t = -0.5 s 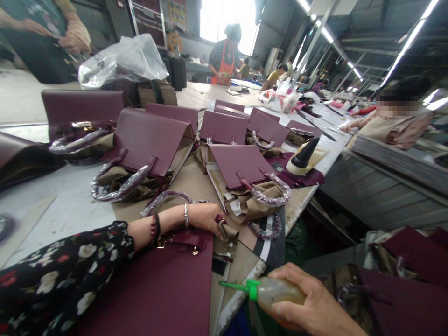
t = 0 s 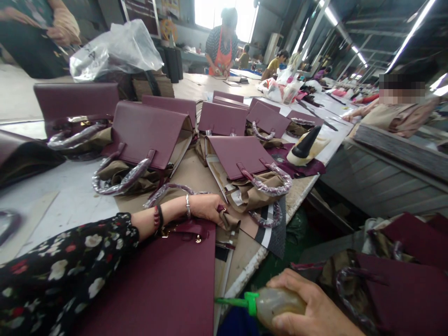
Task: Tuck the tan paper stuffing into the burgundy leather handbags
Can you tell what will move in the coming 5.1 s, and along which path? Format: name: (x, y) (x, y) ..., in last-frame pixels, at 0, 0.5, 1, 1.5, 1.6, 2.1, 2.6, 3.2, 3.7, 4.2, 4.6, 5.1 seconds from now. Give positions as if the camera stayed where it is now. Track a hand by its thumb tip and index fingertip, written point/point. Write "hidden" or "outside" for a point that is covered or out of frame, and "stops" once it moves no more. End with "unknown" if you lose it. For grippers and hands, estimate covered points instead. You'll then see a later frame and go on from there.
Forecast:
burgundy leather handbag: (168, 275) (163, 271) (138, 280) (120, 278) (117, 270) (112, 254) (119, 256) (117, 257) (117, 257) (116, 257) (114, 262) (115, 264)
glue squeeze bottle with green nozzle: (276, 306) (280, 335) (276, 309) outside (265, 333) (258, 308) (252, 289) (251, 284) (266, 269) (252, 284) (262, 272) (246, 290)
left hand: (228, 231)/(218, 222) (224, 227)/(215, 220) (208, 216)/(201, 210) (200, 207)/(200, 205) (203, 198)/(198, 196) (185, 178)/(184, 180) (177, 181)/(180, 188) (184, 185)/(179, 191) (187, 190)/(182, 192) (190, 192)/(184, 192) (188, 193)/(184, 196) (188, 197)/(183, 197)
right hand: (283, 324)/(270, 306) outside/(272, 327) (275, 326)/(265, 291) outside/(257, 315) outside/(255, 310) (253, 327)/(250, 287) (246, 300)/(247, 272) (247, 295)/(246, 272) (258, 278)/(258, 254) (249, 296)/(246, 273) (255, 280)/(255, 253) (243, 299)/(240, 279)

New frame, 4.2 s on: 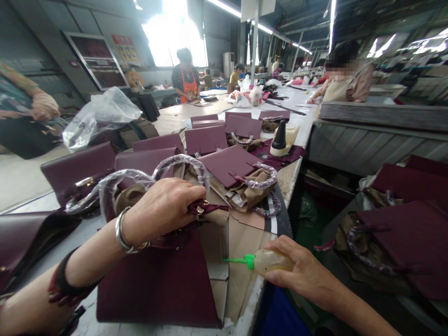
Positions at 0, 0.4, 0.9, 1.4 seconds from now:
burgundy leather handbag: (161, 266) (161, 269) (162, 271) (167, 248)
glue squeeze bottle with green nozzle: (270, 263) (272, 249) (267, 270) (275, 263)
right hand: (270, 274)/(263, 257) (269, 257)/(264, 238) (267, 278)/(260, 264) (272, 274)/(268, 255)

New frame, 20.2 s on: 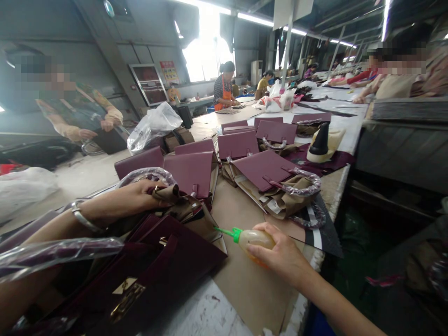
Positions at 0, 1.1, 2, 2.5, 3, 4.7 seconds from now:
burgundy leather handbag: (147, 271) hidden (143, 284) (147, 286) (152, 285) hidden
glue squeeze bottle with green nozzle: (255, 243) (253, 243) (260, 255) (265, 261) (263, 260) (266, 234)
right hand: (251, 245)/(253, 236) (249, 245)/(251, 237) (259, 262)/(260, 253) (262, 266)/(262, 255) (262, 265)/(260, 253) (262, 242)/(269, 219)

